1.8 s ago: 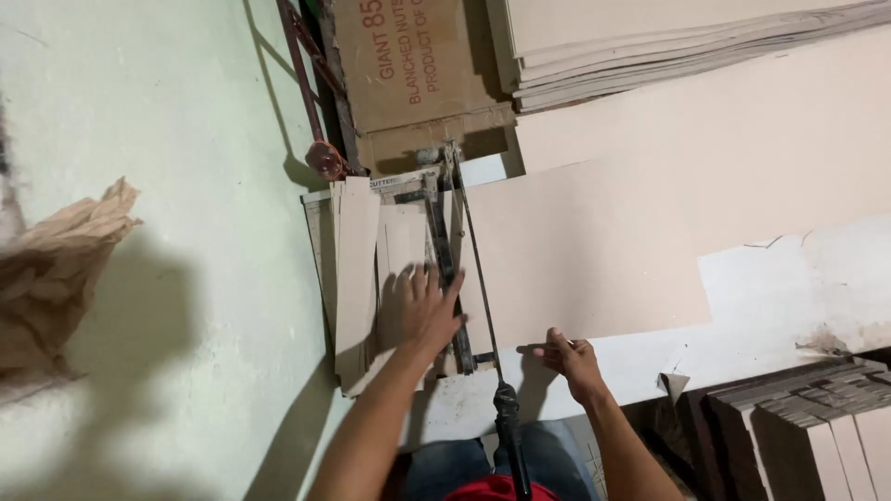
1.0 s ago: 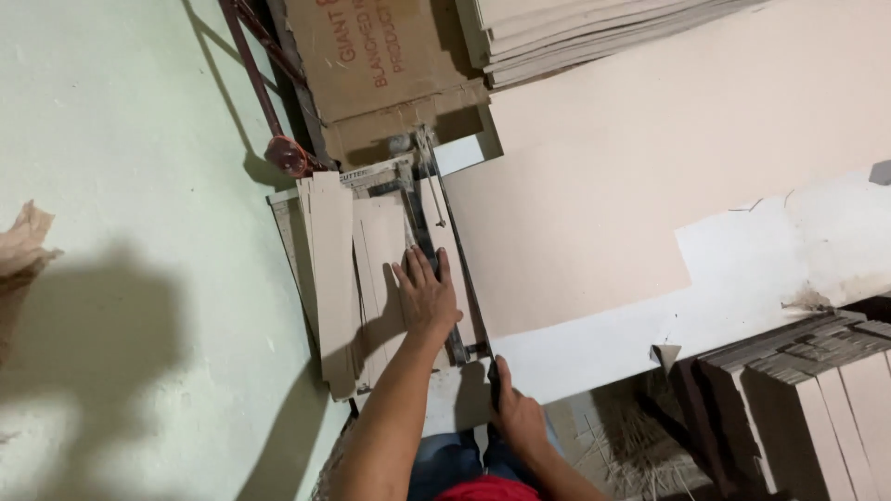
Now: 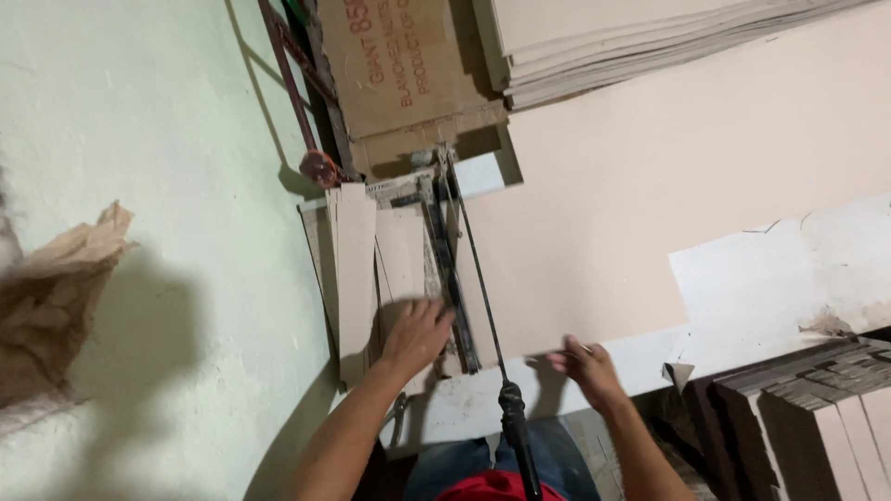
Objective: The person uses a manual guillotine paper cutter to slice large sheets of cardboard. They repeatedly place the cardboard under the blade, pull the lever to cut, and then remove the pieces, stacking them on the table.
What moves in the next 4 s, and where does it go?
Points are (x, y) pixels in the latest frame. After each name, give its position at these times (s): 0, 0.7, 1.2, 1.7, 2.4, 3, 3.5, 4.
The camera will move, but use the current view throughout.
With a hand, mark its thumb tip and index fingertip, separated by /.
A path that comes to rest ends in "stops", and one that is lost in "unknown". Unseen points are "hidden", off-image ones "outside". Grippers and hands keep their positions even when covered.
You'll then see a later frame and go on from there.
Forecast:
guillotine cutter blade lever with black handle: (497, 351) (486, 312) (486, 300) (499, 351) (499, 351) (499, 351) (486, 304) (500, 352)
short beige cardboard sheet: (568, 264) (557, 247) (569, 249) (569, 249) (550, 264) (544, 258) (552, 247) (552, 247)
narrow cardboard strip: hidden hidden (467, 258) (464, 278) (407, 280) (402, 268) hidden hidden
narrow cardboard strip: hidden hidden hidden hidden hidden hidden (467, 265) (446, 285)
left hand: (451, 333)/(452, 317) (474, 325)/(457, 258) (473, 324)/(457, 258) (459, 321)/(470, 316) (416, 380)/(430, 375) (473, 321)/(455, 266) (472, 322)/(458, 254) (462, 359)/(474, 356)
right hand: (567, 338)/(571, 350) (495, 405)/(508, 370) (496, 398)/(510, 364) (576, 325)/(587, 330) (567, 335)/(570, 349) (534, 351)/(536, 355) (503, 405)/(512, 364) (572, 343)/(575, 347)

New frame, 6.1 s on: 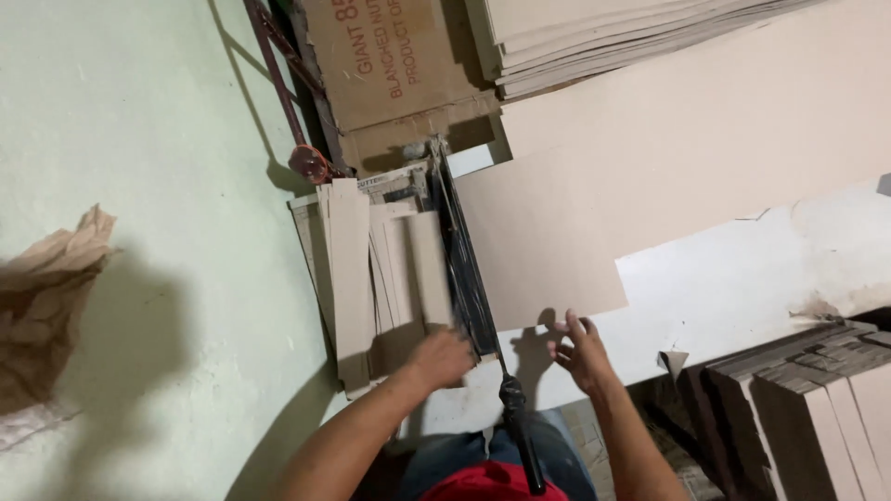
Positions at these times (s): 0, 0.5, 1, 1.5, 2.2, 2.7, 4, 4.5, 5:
short beige cardboard sheet: (540, 239) (520, 251) (514, 244) (527, 244) (533, 259) (506, 259) (518, 252) (526, 265) (498, 258)
narrow cardboard strip: (432, 281) (395, 268) hidden hidden hidden hidden hidden hidden hidden
narrow cardboard strip: hidden hidden hidden (468, 272) (404, 281) hidden hidden hidden hidden
narrow cardboard strip: hidden hidden hidden hidden hidden hidden (463, 267) (403, 281) hidden
left hand: (462, 362)/(458, 368) (460, 312)/(456, 273) (471, 317)/(447, 291) (468, 319)/(472, 264) (433, 349)/(445, 324) (430, 294)/(432, 266) (464, 325)/(487, 298) (416, 350)/(414, 357) (470, 311)/(456, 269)
right hand: (566, 314)/(576, 322) (542, 320)/(539, 334) (482, 425)/(512, 358) (493, 415)/(519, 363) (582, 321)/(583, 335) (541, 322)/(535, 335) (527, 381)/(512, 370) (573, 331)/(571, 333) (537, 320)/(536, 322)

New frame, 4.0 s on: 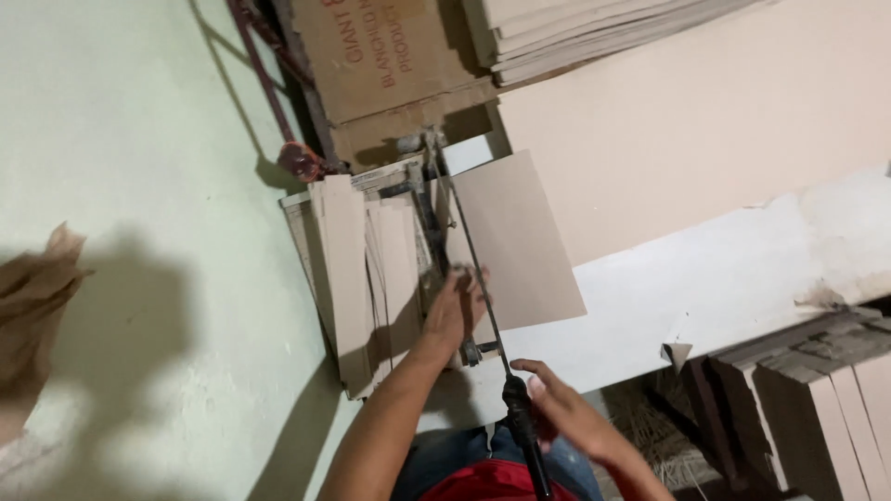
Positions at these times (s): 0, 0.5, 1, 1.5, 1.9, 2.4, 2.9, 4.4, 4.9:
guillotine cutter blade lever with black handle: (500, 345) (497, 342) (497, 342) (497, 333) (480, 296) (489, 313) (494, 340) (484, 294) (493, 321)
short beige cardboard sheet: (518, 241) (527, 254) (498, 248) (497, 248) (506, 243) (506, 243) (501, 244) stops
narrow cardboard strip: (462, 257) (400, 273) hidden hidden hidden hidden hidden hidden hidden
narrow cardboard strip: hidden hidden hidden hidden (462, 258) (465, 257) (446, 272) hidden hidden
left hand: (464, 317)/(487, 289) (415, 344)/(414, 351) (470, 305)/(454, 261) (469, 312)/(440, 297) (472, 310)/(450, 242) (476, 311)/(456, 244) (475, 367)/(474, 362) (475, 309)/(451, 243) (480, 302)/(469, 251)
right hand: (531, 379)/(515, 366) (575, 320)/(573, 322) (539, 311)/(538, 313) (498, 412)/(524, 364) (503, 394)/(516, 356) (501, 412)/(518, 364) (539, 307)/(556, 282) (500, 390)/(511, 353) (493, 407)/(514, 359)

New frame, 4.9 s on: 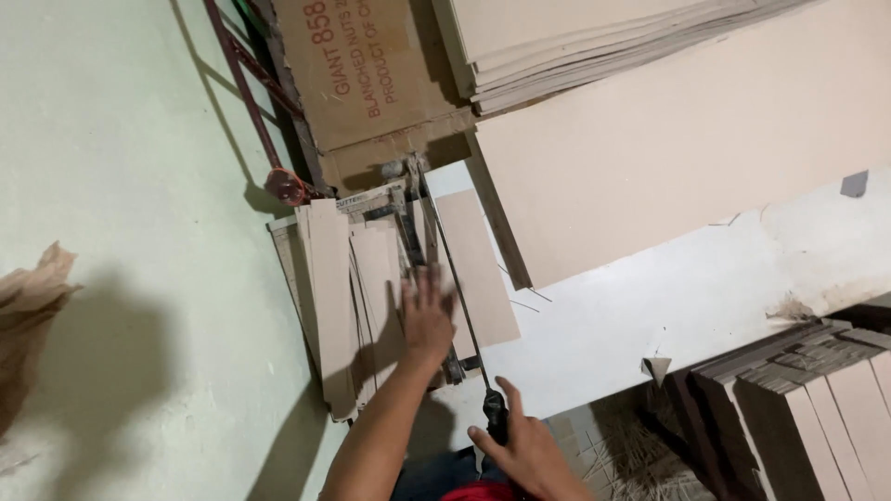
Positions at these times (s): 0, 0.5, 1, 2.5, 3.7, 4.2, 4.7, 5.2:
guillotine cutter blade lever with black handle: (473, 341) (479, 356) (479, 356) (479, 356) (479, 356) (470, 330) (476, 356) (478, 371)
short beige cardboard sheet: (477, 269) (477, 263) (462, 293) (470, 274) (441, 274) (444, 279) (449, 288) (421, 304)
narrow cardboard strip: (450, 281) (395, 311) (383, 284) hidden hidden hidden hidden hidden
left hand: (462, 324)/(451, 274) (422, 386)/(436, 383) (426, 336)/(428, 306) (469, 390)/(456, 386) (452, 330)/(432, 278) (458, 335)/(436, 272) (457, 334)/(453, 282) (437, 388)/(458, 374)
right hand: (474, 426)/(495, 379) (485, 331)/(519, 291) (493, 330)/(491, 329) (494, 330)/(504, 329) (472, 307)/(468, 304) (482, 426)/(493, 386) (477, 437)/(497, 384) (481, 450)/(488, 393)

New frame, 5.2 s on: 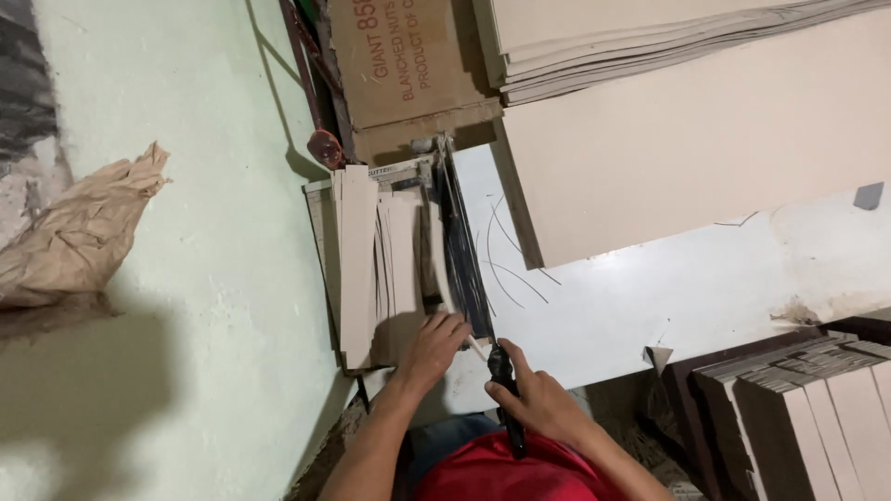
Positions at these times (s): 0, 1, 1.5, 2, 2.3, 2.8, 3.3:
short beige cardboard sheet: (440, 264) (410, 278) hidden hidden hidden hidden hidden
long beige cardboard sheet: (703, 136) (703, 136) (703, 136) (703, 136) (717, 134) (732, 121) (700, 197)
left hand: (448, 343)/(468, 332) (418, 286)/(387, 254) (423, 307)/(394, 272) (454, 257)/(435, 225) (531, 234)/(521, 207) (562, 236)/(551, 244) (502, 262)/(505, 261)
right hand: (488, 386)/(497, 342) (513, 380)/(508, 348) (598, 251)/(599, 259) (609, 228)/(604, 248) (609, 232)/(609, 236) (610, 227)/(612, 235) (616, 297)/(622, 311)

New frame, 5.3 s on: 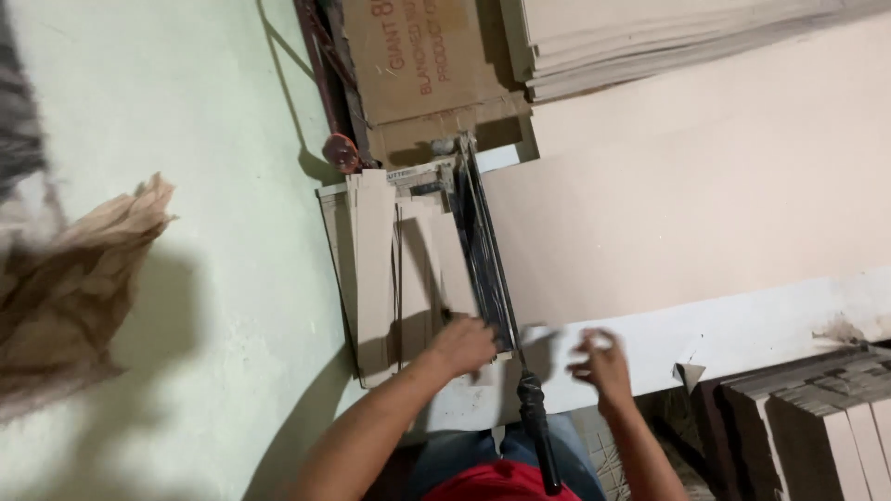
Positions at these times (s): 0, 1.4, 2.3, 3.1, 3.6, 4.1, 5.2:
guillotine cutter blade lever with black handle: (518, 341) (518, 341) (510, 323) (514, 341) stops
long beige cardboard sheet: (696, 216) (681, 218) (686, 218) (715, 225) (693, 241) (692, 221) (715, 224)
narrow cardboard strip: hidden hidden hidden (475, 273) (430, 274) hidden hidden
left hand: (470, 349)/(483, 345) (487, 300)/(475, 242) (484, 313)/(465, 281) (485, 345)/(480, 356) (455, 330)/(457, 324) (486, 309)/(469, 270) (458, 354)/(464, 358)
right hand: (583, 331)/(590, 336) (545, 310)/(540, 325) (495, 424)/(529, 363) (595, 327)/(598, 332) (603, 323)/(604, 334) (530, 361)/(543, 338) (634, 308)/(634, 323)

